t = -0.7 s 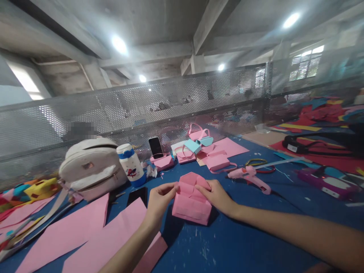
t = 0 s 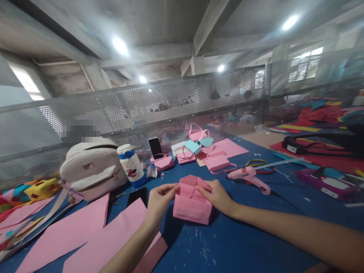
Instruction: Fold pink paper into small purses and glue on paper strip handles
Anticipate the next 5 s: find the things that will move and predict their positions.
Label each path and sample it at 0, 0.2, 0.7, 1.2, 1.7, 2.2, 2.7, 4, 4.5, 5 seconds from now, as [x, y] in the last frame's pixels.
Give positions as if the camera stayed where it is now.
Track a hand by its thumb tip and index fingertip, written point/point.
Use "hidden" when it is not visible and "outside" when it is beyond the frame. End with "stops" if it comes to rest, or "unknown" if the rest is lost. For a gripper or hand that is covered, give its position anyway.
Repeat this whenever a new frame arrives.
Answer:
folded pink paper purse: [193, 200] [192, 204] [192, 202] [193, 204] [193, 206] [192, 206] [191, 203] [195, 208] [195, 207] [178, 214]
left hand: [183, 186]/[180, 187] [183, 186]/[179, 187] [177, 180]/[179, 188] [183, 186]/[180, 188] [183, 188]/[179, 191] [184, 189]/[179, 191] [181, 184]/[177, 187] [186, 192]/[180, 197] [188, 194]/[181, 197] [175, 197]/[174, 192]
right hand: [195, 186]/[205, 197] [193, 192]/[191, 194] [194, 190]/[191, 193] [194, 191]/[193, 195] [194, 192]/[193, 197] [192, 191]/[192, 198] [194, 188]/[196, 198] [195, 188]/[207, 197] [194, 189]/[201, 196] [197, 209]/[194, 212]

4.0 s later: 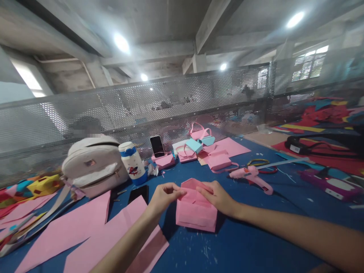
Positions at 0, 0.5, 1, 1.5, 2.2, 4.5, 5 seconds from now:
folded pink paper purse: [196, 206] [197, 206] [180, 212] [190, 239] [193, 233] [196, 218] [194, 215]
left hand: [188, 190]/[182, 195] [190, 193]/[182, 195] [177, 195]/[175, 190] [193, 224]/[194, 209] [196, 215]/[192, 195] unknown
right hand: [196, 187]/[209, 196] [195, 187]/[203, 194] [199, 207]/[196, 210] [210, 203]/[207, 208] [194, 212]/[188, 203] [192, 200]/[191, 201] [191, 197]/[191, 198]

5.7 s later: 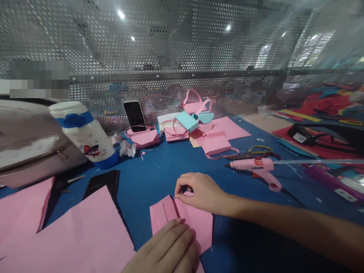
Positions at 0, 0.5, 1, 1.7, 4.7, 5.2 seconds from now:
folded pink paper purse: [182, 224] [183, 226] [182, 228] [183, 230] [181, 233] [181, 232]
pink hot glue gun: [258, 167] [258, 167] [258, 167] [258, 167] hidden [193, 185]
pink paper strip: hidden hidden [195, 266] outside outside outside
left hand: [188, 258]/[198, 243] [184, 254]/[192, 234] [184, 252]/[191, 236] [195, 269]/[193, 236] outside/[196, 243] outside/[197, 243]
right hand: [181, 194]/[179, 197] [178, 196]/[178, 200] [180, 206]/[178, 210] [178, 197]/[179, 200] unknown

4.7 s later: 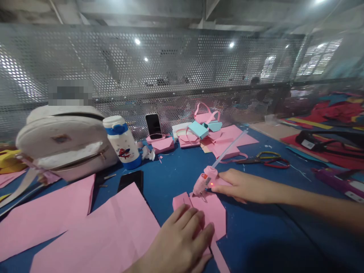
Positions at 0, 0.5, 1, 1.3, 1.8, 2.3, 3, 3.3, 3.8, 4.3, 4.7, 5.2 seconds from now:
pink hot glue gun: hidden [209, 180] [210, 179] [210, 178] [211, 179] [210, 179] [207, 177] [208, 176] [240, 157] [257, 167] stops

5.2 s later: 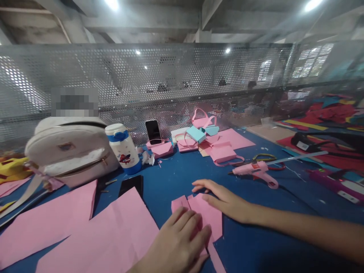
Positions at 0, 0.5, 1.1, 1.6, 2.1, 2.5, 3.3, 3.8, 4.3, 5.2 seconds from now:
left hand: [207, 248]/[211, 229] [205, 235]/[207, 224] [205, 235]/[207, 224] [207, 239]/[207, 223] [207, 238]/[207, 223] [207, 241]/[208, 224] stops
right hand: [201, 194]/[192, 184] [196, 190]/[187, 182] [197, 194]/[191, 198] [198, 207]/[185, 191] [196, 201]/[186, 190] [197, 198]/[187, 187] [201, 193]/[190, 184] [197, 199]/[190, 198] [199, 198]/[190, 198] [201, 193]/[193, 193]

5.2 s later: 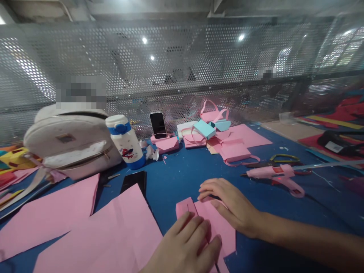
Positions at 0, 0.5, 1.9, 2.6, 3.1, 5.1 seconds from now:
folded pink paper purse: [207, 225] [207, 225] [206, 226] [206, 228] [205, 230] [209, 241]
pink paper strip: [222, 266] [222, 266] [222, 266] outside outside hidden
left hand: [219, 259]/[218, 237] [218, 259]/[217, 236] [220, 262]/[218, 237] [215, 256]/[224, 247] [216, 260]/[225, 248] outside
right hand: [211, 200]/[201, 198] [207, 208]/[198, 204] [210, 201]/[200, 201] outside outside outside

